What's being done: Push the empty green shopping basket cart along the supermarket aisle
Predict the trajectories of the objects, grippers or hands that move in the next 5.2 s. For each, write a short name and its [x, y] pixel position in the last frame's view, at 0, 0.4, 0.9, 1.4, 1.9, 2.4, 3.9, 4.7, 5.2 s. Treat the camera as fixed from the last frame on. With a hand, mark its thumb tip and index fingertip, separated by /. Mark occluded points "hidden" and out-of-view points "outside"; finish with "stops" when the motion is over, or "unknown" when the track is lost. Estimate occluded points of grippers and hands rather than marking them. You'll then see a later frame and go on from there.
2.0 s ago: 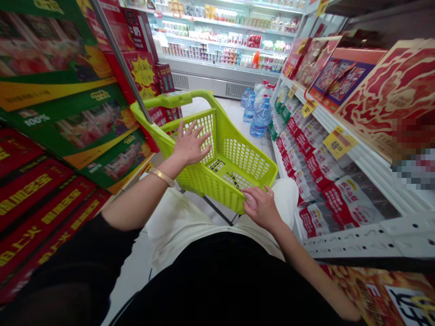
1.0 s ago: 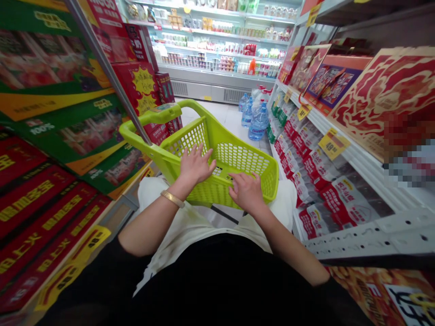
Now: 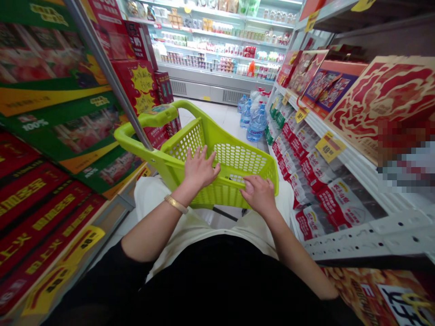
lime green shopping cart: [211, 161] [212, 161] [212, 161] [213, 161] [212, 162] [212, 162] [205, 151] [205, 140] [205, 138]
left hand: [218, 164]/[215, 153] [219, 163]/[215, 153] [221, 165]/[217, 153] [225, 166]/[221, 155] [226, 169]/[222, 156] [226, 168]/[222, 156] [217, 155]/[214, 146] [224, 147]/[221, 139] [214, 137]/[212, 129]
right hand: [242, 190]/[243, 180] [259, 191]/[260, 185] [229, 185]/[230, 177] [244, 179]/[243, 177] [235, 176]/[233, 175] [231, 175]/[227, 172] [232, 162]/[230, 162] [228, 149]/[225, 149] [228, 144]/[225, 146]

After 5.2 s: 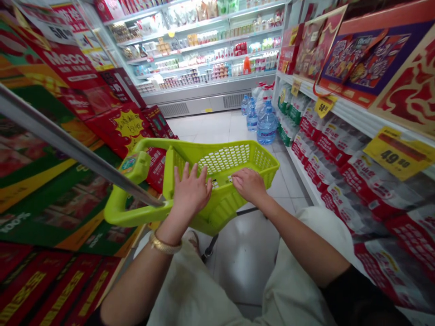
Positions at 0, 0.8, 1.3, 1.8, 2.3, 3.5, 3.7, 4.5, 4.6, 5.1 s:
left hand: [211, 179]/[208, 165] [213, 180]/[210, 168] [214, 180]/[211, 168] [214, 181]/[211, 168] [214, 181]/[211, 168] [213, 180]/[211, 167] [214, 180]/[210, 167] [214, 180]/[211, 167] [214, 180]/[211, 167] [220, 188]/[224, 169]
right hand: [234, 178]/[231, 179] [222, 180]/[219, 179] [231, 175]/[228, 175] [231, 176]/[227, 175] [225, 180]/[221, 179] [235, 175]/[232, 173] [220, 186]/[215, 183] [239, 173]/[235, 172] [232, 178]/[227, 176] [246, 170]/[242, 169]

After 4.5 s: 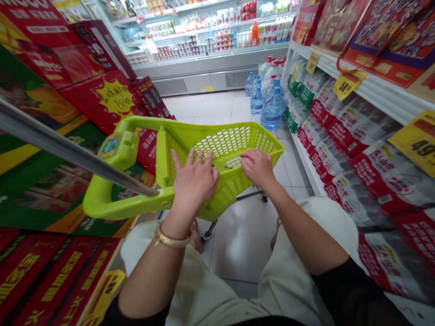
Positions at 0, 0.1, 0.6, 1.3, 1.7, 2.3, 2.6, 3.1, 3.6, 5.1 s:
left hand: [215, 167]/[211, 152] [214, 167]/[211, 152] [222, 177]/[227, 154] [141, 182]/[148, 155] [168, 193]/[174, 158] [207, 209]/[198, 159] [208, 209]/[199, 159] [214, 211]/[201, 160] [213, 210]/[202, 162] [211, 208]/[202, 162]
right hand: [243, 160]/[238, 158] [234, 165]/[229, 163] [250, 157]/[246, 156] [249, 157]/[244, 156] [234, 163]/[228, 161] [218, 175]/[211, 174] [225, 170]/[218, 169] [228, 166]/[222, 168] [213, 182]/[205, 182] [213, 184]/[206, 183]

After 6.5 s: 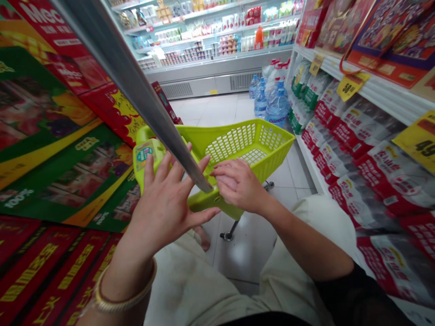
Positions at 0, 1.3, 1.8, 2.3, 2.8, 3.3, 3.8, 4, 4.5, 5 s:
lime green shopping cart: [216, 165] [221, 164] [222, 163] [223, 163] [219, 164] [220, 164] [221, 160] [221, 161] [221, 160] [221, 157]
left hand: [215, 203]/[210, 158] [200, 188]/[194, 154] [215, 205]/[215, 176] [238, 186]/[236, 154] [232, 190]/[225, 173] [231, 186]/[225, 175] [226, 181]/[222, 171] [226, 181]/[223, 172] [227, 180]/[222, 170] [221, 173]/[218, 166]
right hand: [218, 183]/[209, 179] [249, 163]/[243, 161] [252, 162]/[246, 161] [233, 170]/[229, 169] [249, 163]/[244, 164] [240, 166]/[235, 167] [262, 156]/[258, 157] [259, 157]/[255, 157] [249, 160]/[243, 161] [270, 154]/[266, 154]

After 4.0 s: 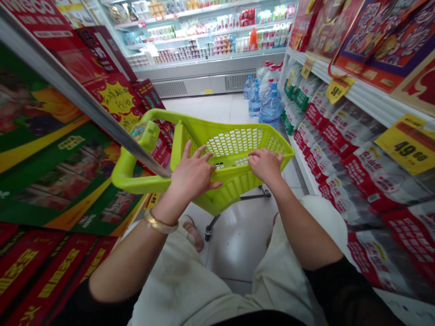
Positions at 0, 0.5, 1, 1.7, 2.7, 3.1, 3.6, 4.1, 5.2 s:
lime green shopping cart: [213, 161] [213, 160] [213, 157] [212, 158] [210, 152] [207, 152] [205, 157] [196, 172] [187, 198]
left hand: [218, 181]/[215, 172] [219, 181]/[214, 171] [213, 173]/[210, 166] [210, 175]/[206, 166] [191, 154]/[191, 153] [181, 150]/[183, 148] [179, 154]/[183, 142] [238, 199]/[252, 181] [244, 243]/[251, 220]
right hand: [250, 157]/[247, 157] [241, 161]/[235, 162] [262, 154]/[258, 154] [246, 158]/[242, 160] [270, 164]/[267, 167] [267, 175]/[263, 177] [254, 201]/[251, 202] [243, 232]/[242, 234] [254, 256]/[248, 254]

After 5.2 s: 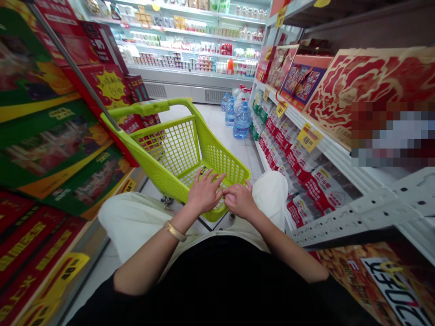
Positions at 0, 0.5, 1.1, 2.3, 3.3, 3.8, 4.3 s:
left hand: [221, 188]/[225, 175] [220, 189]/[225, 177] [219, 190]/[225, 178] [218, 190]/[225, 179] [212, 191]/[218, 179] [211, 196]/[219, 181] [211, 197]/[219, 181]
right hand: [227, 198]/[223, 198] [226, 200]/[221, 200] [221, 207]/[216, 207] [233, 188]/[229, 188] [222, 198]/[219, 199] [238, 178]/[234, 169] [237, 177]/[235, 163]

